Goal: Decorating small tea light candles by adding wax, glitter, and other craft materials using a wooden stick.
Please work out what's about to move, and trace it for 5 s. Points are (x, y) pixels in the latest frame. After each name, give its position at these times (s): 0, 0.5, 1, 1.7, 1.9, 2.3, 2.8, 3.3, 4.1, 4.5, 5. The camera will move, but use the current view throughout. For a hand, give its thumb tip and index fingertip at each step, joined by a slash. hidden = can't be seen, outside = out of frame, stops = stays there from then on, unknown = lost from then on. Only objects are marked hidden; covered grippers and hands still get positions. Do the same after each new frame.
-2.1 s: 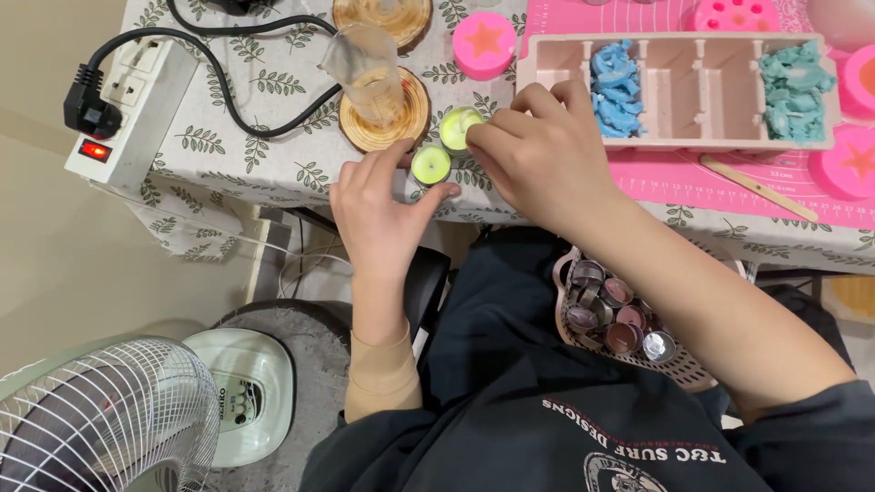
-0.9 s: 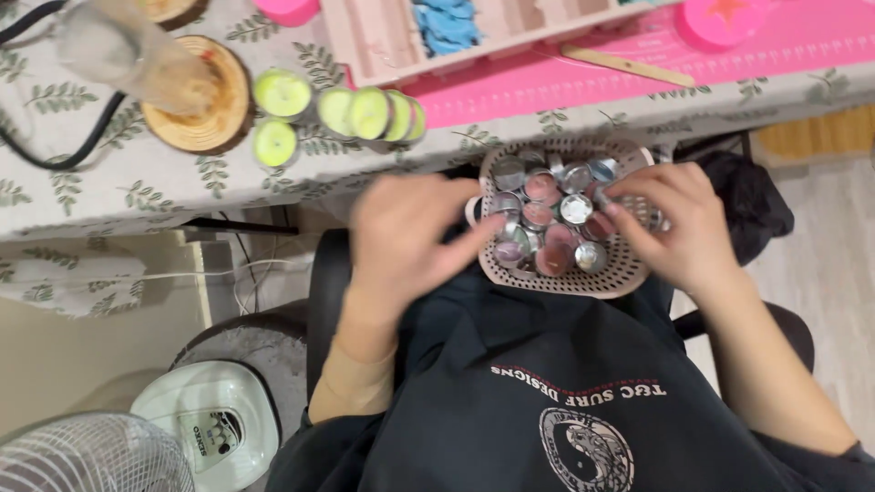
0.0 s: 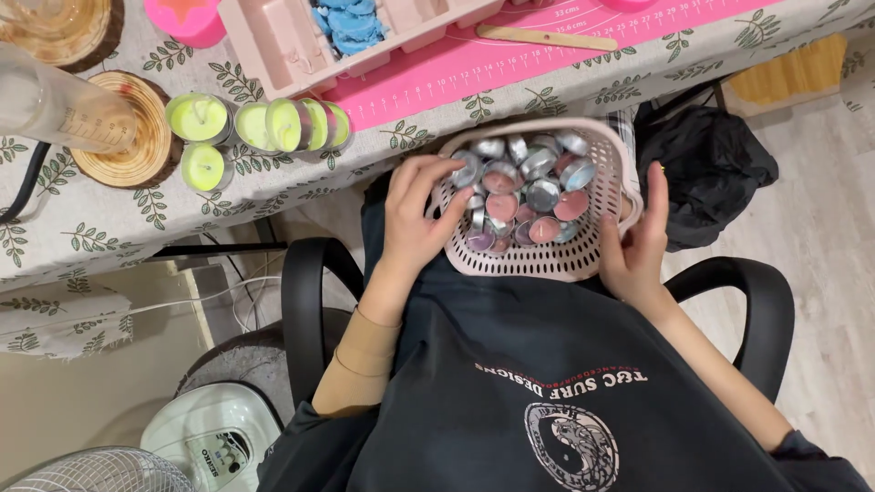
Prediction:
pink perforated plastic basket: (536, 200) (555, 205) (535, 205) (532, 195) (533, 193) (531, 193) stops
pile of pastel tea lights in metal cups: (522, 191) (534, 204) (520, 218) (505, 206) (503, 205) (505, 200) (515, 192) (517, 196) stops
left hand: (468, 192)/(455, 166) (452, 185)/(452, 140) (459, 184)/(455, 142) (450, 167)/(445, 138) (439, 168)/(452, 158) (430, 172)/(447, 151) (434, 171)/(443, 139) (437, 173)/(446, 142) (445, 170)/(446, 140) (445, 170)/(448, 140) (442, 164)/(440, 141)
right hand: (604, 216)/(656, 162) (621, 216)/(690, 180) (593, 213)/(662, 156) (526, 230)/(510, 188) (523, 204)/(508, 170) (507, 212)/(483, 179) (489, 248)/(481, 222) (501, 279)/(467, 265) (558, 251)/(541, 196) (533, 213)/(523, 151) (543, 180)/(549, 172)

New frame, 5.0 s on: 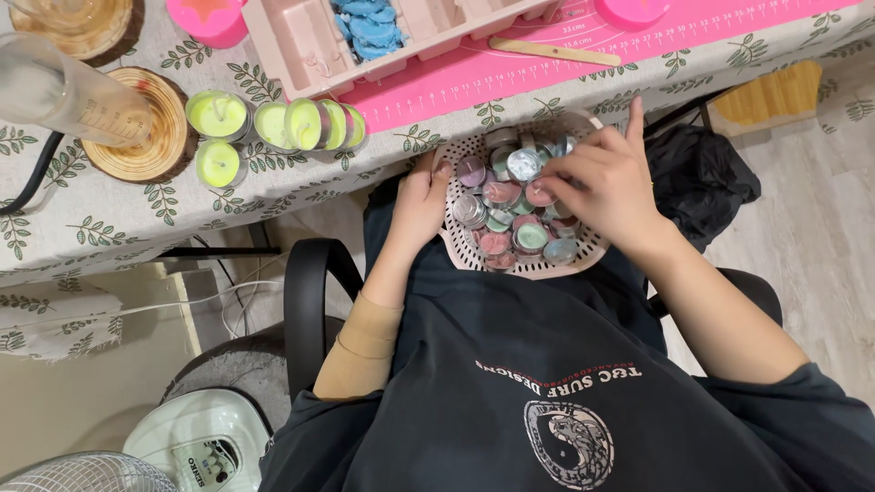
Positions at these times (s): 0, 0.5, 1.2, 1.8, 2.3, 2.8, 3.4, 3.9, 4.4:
pink perforated plastic basket: (528, 195) (532, 198) (536, 187) (535, 216) stops
lime green tea light candle: (219, 164) (219, 164) (219, 164) (219, 164) (219, 164) (215, 157) (516, 89) (519, 83) (514, 81)
wooden craft stick: (555, 52) (555, 52) (555, 52) (555, 52) (555, 66) (611, 76) (662, 68) (598, 60) (565, 72)
pile of pastel tea lights in metal cups: (520, 202) (520, 201) (524, 192) (524, 225) (532, 223) stops
left hand: (446, 166)/(444, 143) (451, 163)/(450, 149) (442, 161)/(440, 142) (461, 169)/(456, 163) (392, 188)/(374, 173) (246, 165)/(192, 146) (553, 117)/(506, 63) (534, 112)/(506, 53) (526, 107)/(501, 59)
right hand: (546, 183)/(552, 175) (560, 199)/(560, 168) (535, 249)/(523, 215) (625, 139)/(631, 102) (580, 99)/(585, 79) (646, 116)/(637, 99) (705, 78)/(704, 76) outside/(636, 29) (591, 10)/(576, 42)

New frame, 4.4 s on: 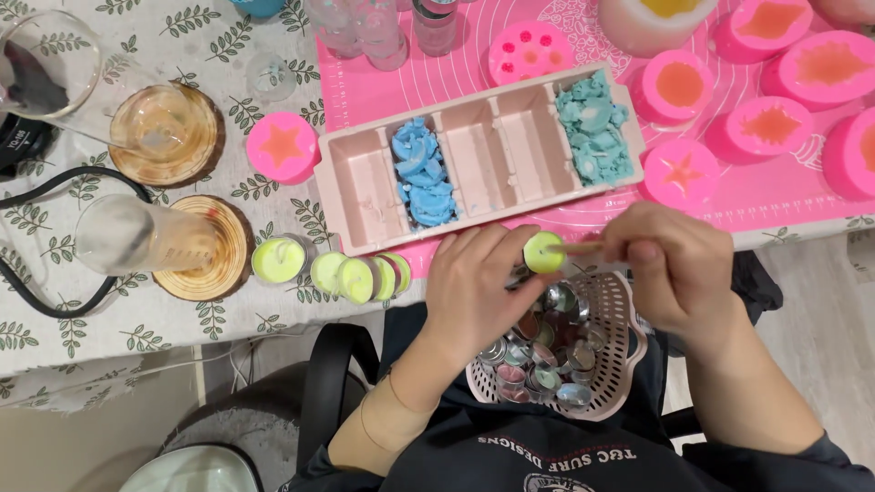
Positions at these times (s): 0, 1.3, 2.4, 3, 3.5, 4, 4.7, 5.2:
wooden craft stick: (595, 247) (612, 267) (570, 260) (576, 263) (562, 248) (565, 259) (558, 261) (552, 261)
left hand: (553, 277)/(534, 231) (553, 277)/(528, 233) (559, 275)/(531, 228) (553, 272)/(532, 227) (558, 272)/(529, 224) (566, 279)/(518, 246) (557, 284)/(530, 235) (562, 274)/(530, 230)
right hand: (630, 232)/(611, 242) (617, 254)/(607, 234) (588, 282)/(582, 260) (608, 296)/(602, 277) (587, 275)/(565, 242) (604, 281)/(579, 246) (613, 309)/(583, 252) (605, 286)/(576, 257)

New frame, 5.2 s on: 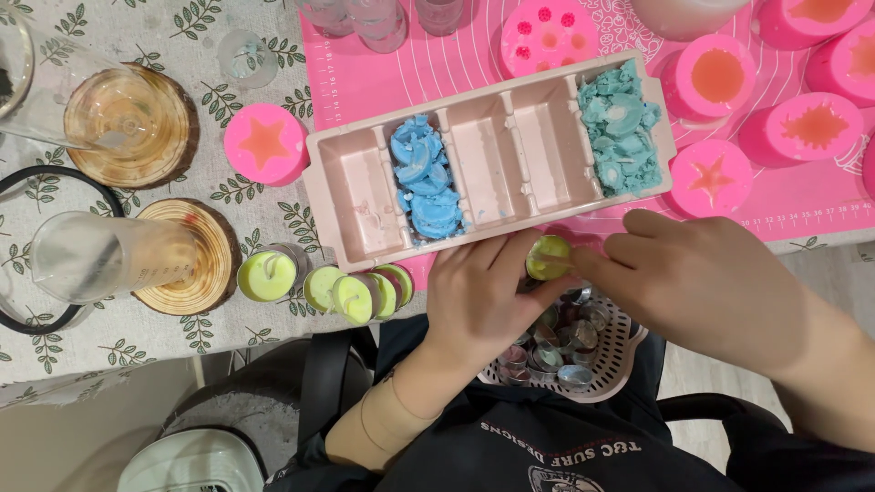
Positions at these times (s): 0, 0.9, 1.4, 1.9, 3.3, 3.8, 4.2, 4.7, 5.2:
left hand: (576, 278)/(542, 230) (554, 300)/(526, 241) (555, 297)/(540, 241) (560, 290)/(538, 238) (548, 292)/(522, 243) (548, 290)/(525, 236) (548, 299)/(527, 224) (565, 290)/(517, 254) (553, 295)/(531, 229)
right hand: (623, 291)/(592, 259) (610, 299)/(600, 263) (628, 311)/(606, 267) (619, 282)/(586, 254) (609, 283)/(583, 252) (619, 291)/(571, 252) (610, 291)/(599, 261) (614, 297)/(598, 254) (625, 308)/(584, 249)

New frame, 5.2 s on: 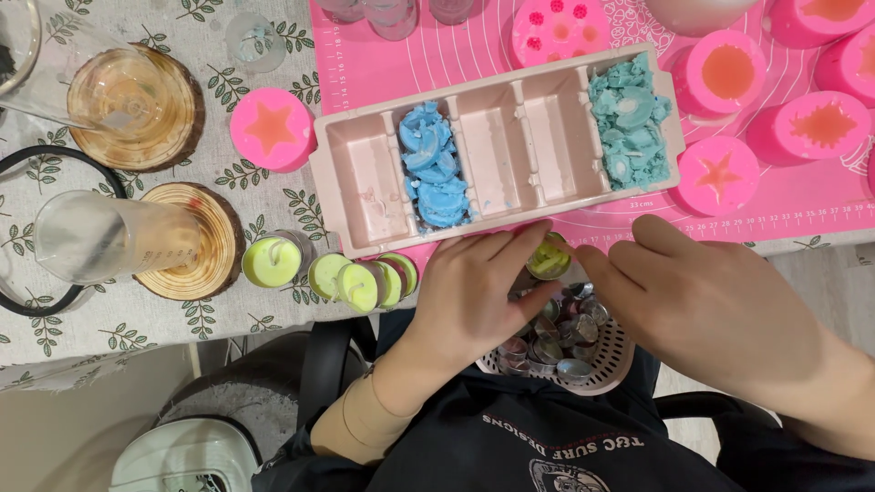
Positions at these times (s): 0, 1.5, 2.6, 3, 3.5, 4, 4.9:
lime green tea light candle: (548, 257) (540, 256) (541, 253) (538, 257) (541, 265) (511, 291) hidden
wooden craft stick: (567, 247) (561, 253) (568, 249) (576, 256) (587, 265) (599, 277) (688, 234)
left hand: (558, 289)/(539, 222) (554, 285)/(535, 221) (558, 280)/(535, 216) (558, 283)/(533, 223) (563, 284)/(530, 231) (528, 330)/(490, 254) (466, 153)/(473, 125)
right hand: (630, 303)/(590, 245) (635, 300)/(582, 256) (625, 284)/(595, 250) (608, 293)/(557, 251) (636, 279)/(580, 242) (648, 285)/(638, 257) (711, 237)/(714, 224)

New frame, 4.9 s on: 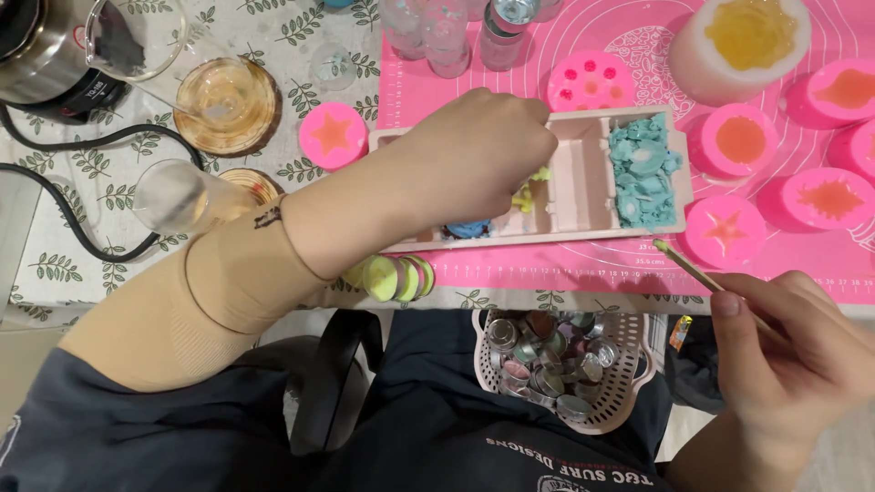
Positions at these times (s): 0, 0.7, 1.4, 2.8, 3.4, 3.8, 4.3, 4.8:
lime green tea light candle: hidden hidden (524, 172) hidden (545, 160) (540, 154) (545, 168) (536, 147)
wooden craft stick: (711, 284) (700, 287) (577, 185) (564, 189) (587, 170) (593, 182) (572, 195) (557, 217)
left hand: (511, 184)/(521, 161) (531, 203)/(538, 201) (497, 190)/(542, 145) (519, 163)/(574, 129) (516, 187)/(583, 125) (519, 177)/(567, 121) (512, 194)/(566, 145) (516, 168)/(555, 115)
right hand: (733, 290)/(737, 278) (718, 280)/(722, 283) (608, 222)/(596, 183) (583, 202)/(580, 183) (617, 206)/(613, 171) (625, 218)/(614, 188) (602, 217)/(594, 197) (596, 250)/(576, 217)

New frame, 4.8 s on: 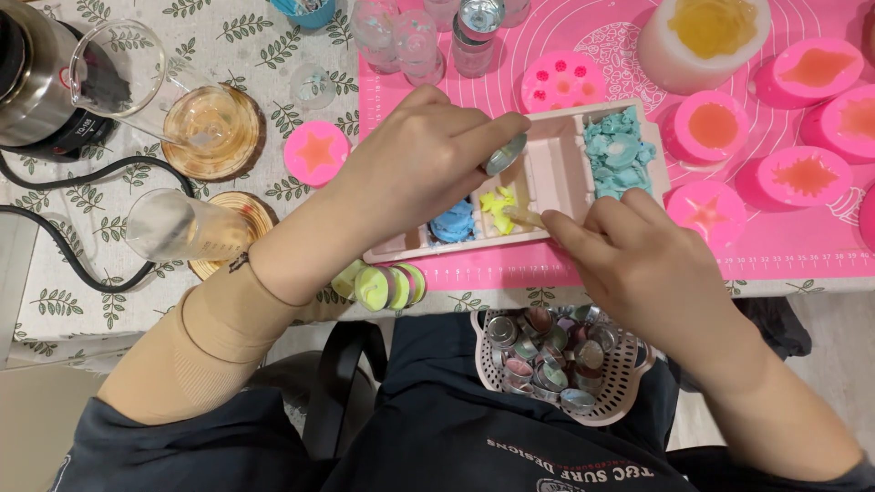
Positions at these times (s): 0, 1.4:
lime green tea light candle: (505, 153) (486, 136)
wooden craft stick: (532, 219) (553, 223)
left hand: (489, 174)/(519, 123) (487, 175)/(489, 104)
right hand: (571, 248)/(549, 217) (633, 255)/(579, 217)

